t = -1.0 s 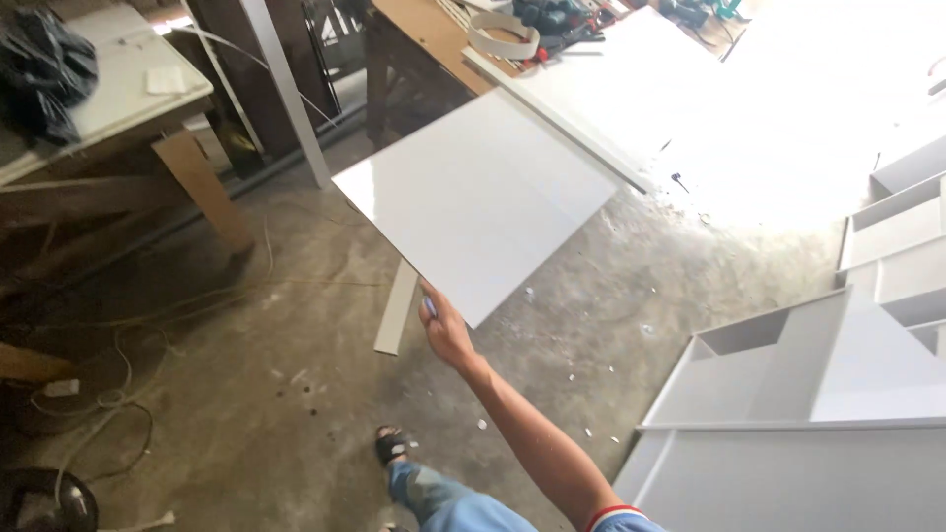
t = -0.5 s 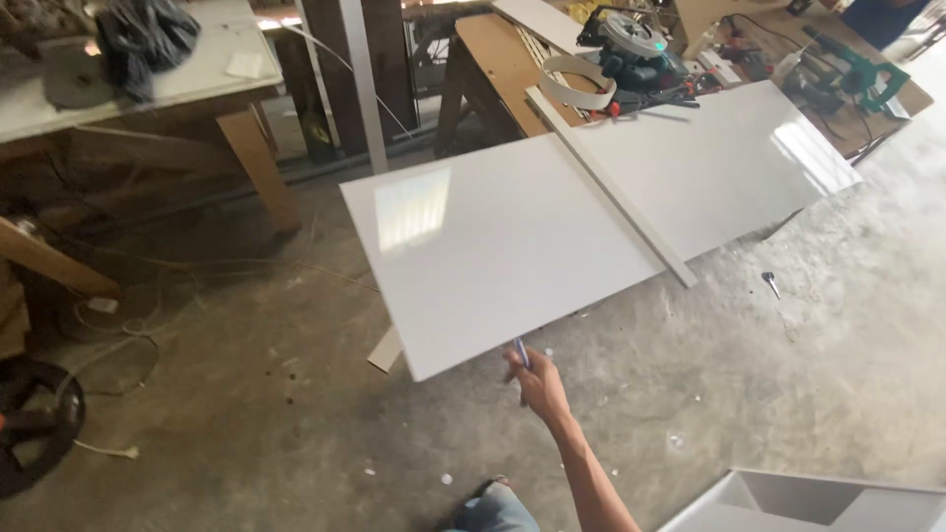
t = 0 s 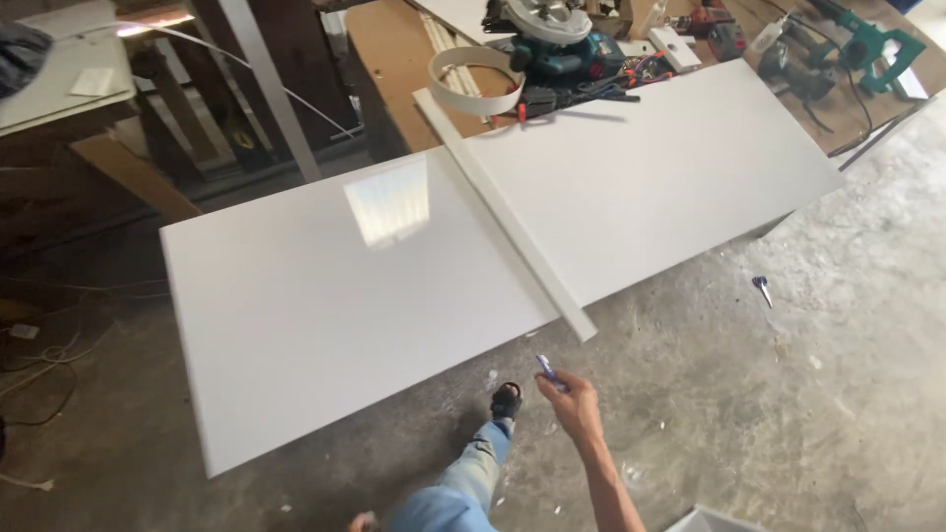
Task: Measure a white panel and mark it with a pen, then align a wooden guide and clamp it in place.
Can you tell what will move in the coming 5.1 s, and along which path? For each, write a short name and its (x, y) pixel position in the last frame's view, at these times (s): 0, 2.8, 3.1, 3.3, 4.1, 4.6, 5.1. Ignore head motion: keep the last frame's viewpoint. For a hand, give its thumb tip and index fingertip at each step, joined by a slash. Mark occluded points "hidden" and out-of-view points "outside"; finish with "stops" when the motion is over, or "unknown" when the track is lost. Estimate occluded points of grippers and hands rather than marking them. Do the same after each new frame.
blue pen: (548, 369) hidden hidden hidden (540, 273) (495, 230) (493, 253)
black and teal tape measure: hidden hidden hidden (722, 141) (545, 293) (412, 348) (396, 318)
left hand: (384, 516)/(385, 523) (738, 203)/(712, 202) (742, 202)/(730, 198) (750, 202)/(741, 194) (567, 294)/(518, 288) (422, 332)/(423, 336) (404, 298)/(390, 312)

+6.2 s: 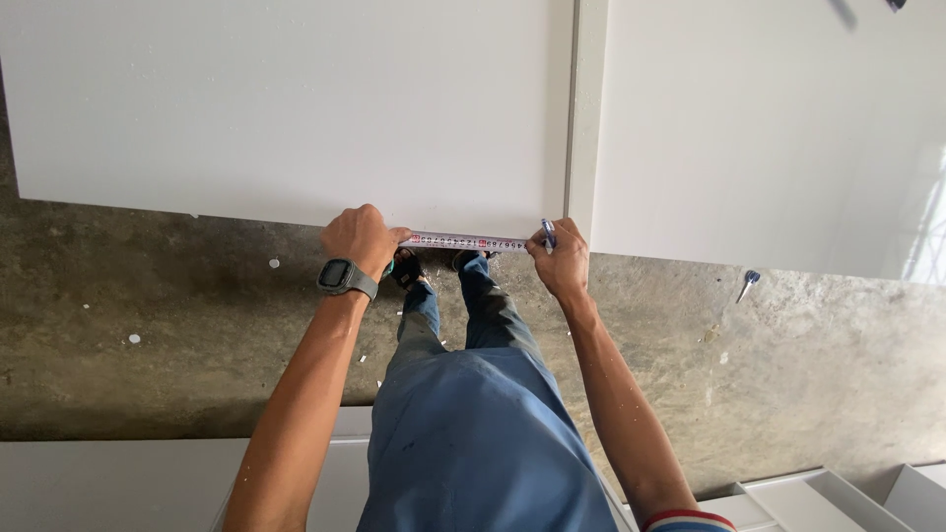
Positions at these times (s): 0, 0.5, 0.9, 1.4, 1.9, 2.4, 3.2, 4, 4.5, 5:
blue pen: (548, 235) (571, 235) (576, 234) (577, 235) (578, 238) (578, 239) (551, 234) (495, 228) stops
right hand: (529, 244)/(536, 244) (551, 246)/(558, 248) (555, 246)/(561, 249) (558, 247)/(564, 250) (558, 248)/(563, 249) (556, 249)/(561, 251) (586, 212)/(523, 217) (465, 224)/(461, 232) stops

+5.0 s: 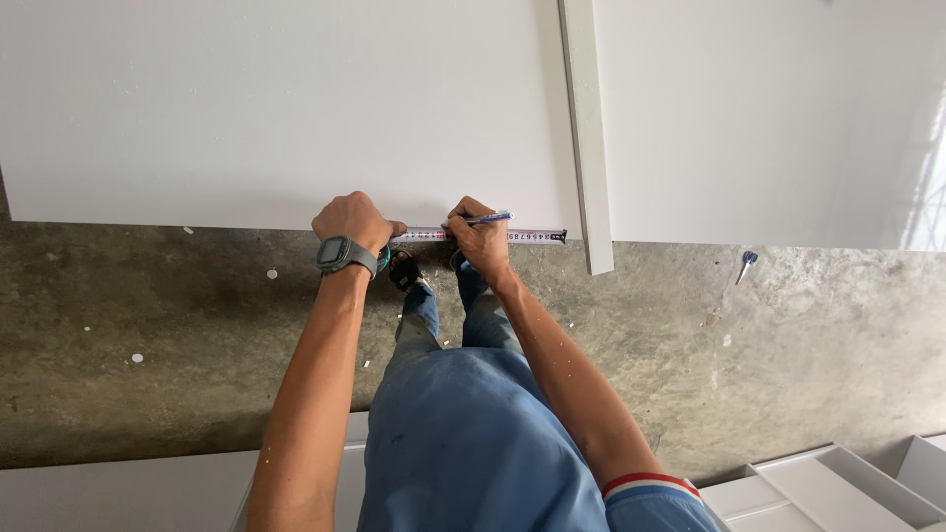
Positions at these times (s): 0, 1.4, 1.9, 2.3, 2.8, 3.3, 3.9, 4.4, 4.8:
long white wooden guide strip: (585, 111) (585, 111) (585, 111) (545, 60) (626, 59) (621, 31) stops
blue pen: (482, 219) (559, 183) (488, 33) (537, 4) (616, 25) outside outside stops
black and teal tape measure: (378, 256) (371, 151) outside outside outside outside outside outside outside
left hand: (406, 227)/(371, 239) (425, 130)/(386, 136) outside outside outside outside outside stops
right hand: (453, 213)/(451, 223) (555, 142)/(556, 120) (496, 20)/outside outside (616, 6)/outside outside outside stops

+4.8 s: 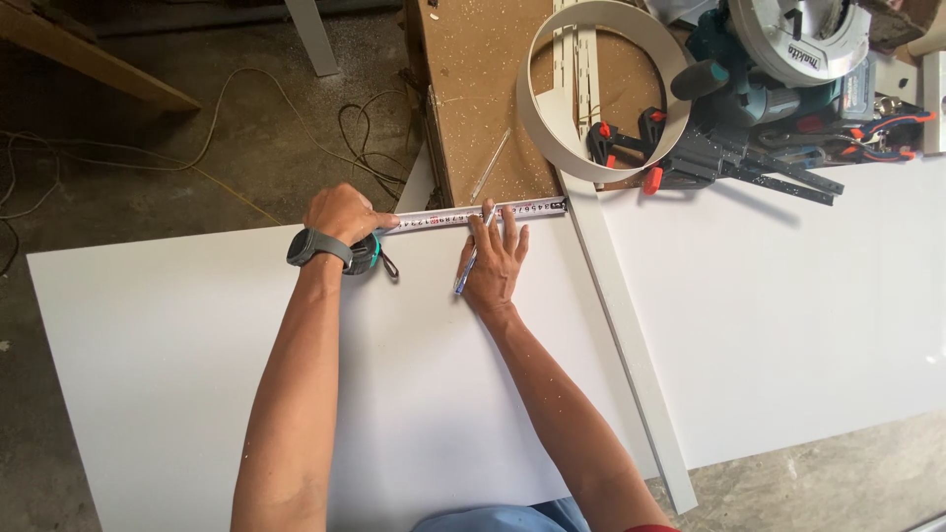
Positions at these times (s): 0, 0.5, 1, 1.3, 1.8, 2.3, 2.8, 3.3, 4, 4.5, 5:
blue pen: (470, 262) (478, 261) (490, 261) (496, 194) (485, 195) (479, 196) (477, 197) (479, 198) (479, 196) (547, 226) (641, 415)
right hand: (472, 243)/(471, 218) (475, 239)/(473, 221) (475, 230)/(471, 209) (449, 190)/(441, 195) (444, 196)/(447, 208) (439, 196)/(444, 209) (438, 198)/(442, 211) (439, 197)/(442, 211) (438, 197)/(441, 209) (507, 200)/(500, 198) (641, 382)/(648, 372)

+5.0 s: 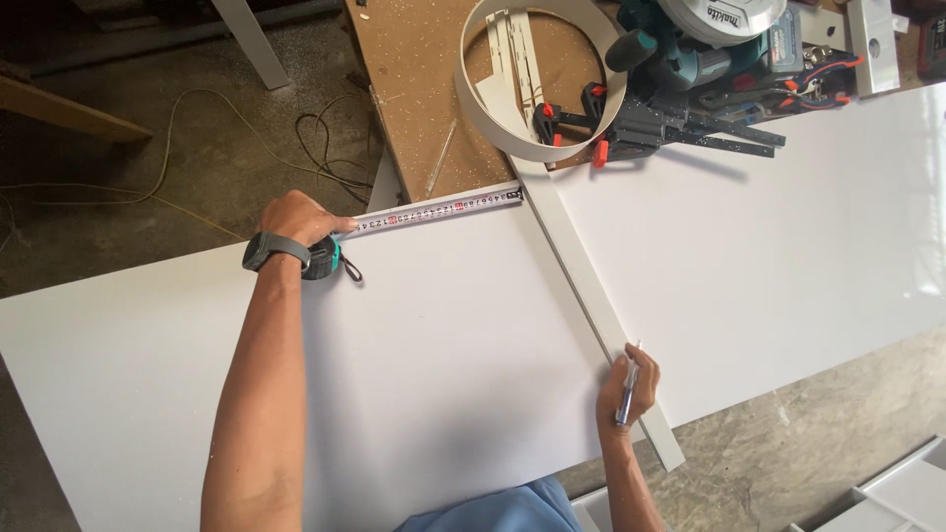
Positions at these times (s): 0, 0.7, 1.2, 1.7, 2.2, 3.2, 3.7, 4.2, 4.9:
large white panel: (510, 325) (510, 325) (510, 325) (510, 325) (510, 325) (510, 325) (485, 314) (474, 302) (466, 301)
long white wooden guide strip: (579, 281) (583, 280) (582, 274) (593, 276) (472, 323) (407, 311) stops
blue pen: (628, 389) (619, 382) (619, 374) (610, 375) (503, 421) (646, 311) (625, 299) stops
black and teal tape measure: (321, 259) (319, 259) (324, 266) (370, 471) (489, 531) (536, 333) stops
left hand: (354, 228)/(331, 227) (354, 231)/(331, 230) (355, 237)/(327, 242) (367, 428)/(376, 433) (458, 514)/(467, 505) (547, 387)/(529, 369) (417, 484)/(418, 464) (425, 467)/(435, 455) (424, 469)/(427, 463)
right hand: (623, 357)/(629, 346) (613, 364)/(632, 348) (607, 352)/(632, 342) (616, 353)/(637, 342) (510, 417)/(527, 400) (667, 323)/(686, 287) (731, 335)/(745, 318) (726, 376)/(714, 363) (719, 388)/(710, 374)

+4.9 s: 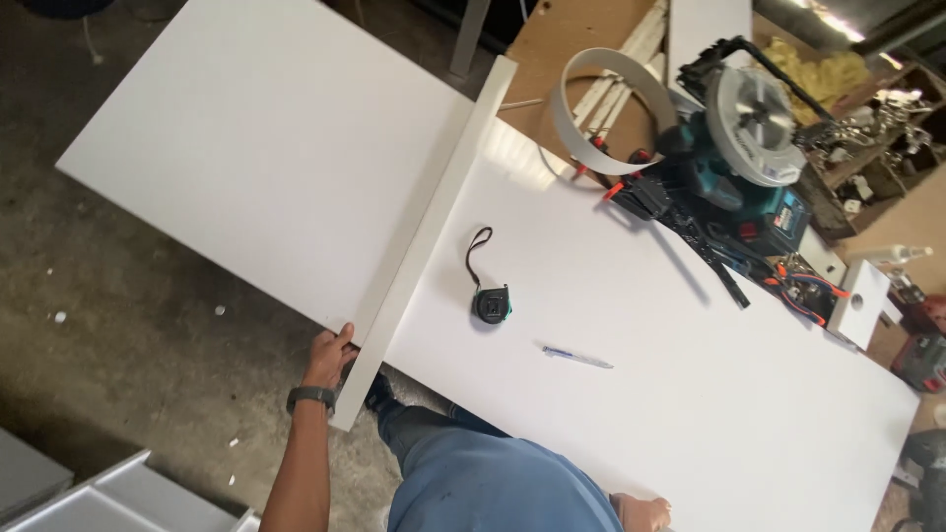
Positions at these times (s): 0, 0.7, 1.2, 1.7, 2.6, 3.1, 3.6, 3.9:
large white panel: (480, 273) (492, 271) (493, 265) (522, 261) (506, 258) stops
long white wooden guide strip: (426, 239) (426, 239) (426, 239) (426, 239) (443, 216) (446, 219) (445, 222) (450, 213)
black bar clamp with orange pads: (653, 204) (653, 204) (653, 204) (653, 204) (648, 218) (604, 275) (546, 301) (518, 312)
left hand: (353, 324)/(355, 332) (341, 306)/(342, 303) (351, 307)/(351, 308) (364, 303)/(361, 312) (363, 316)/(355, 320) (365, 319)/(355, 314) (362, 319)/(356, 325) (364, 316)/(358, 325)

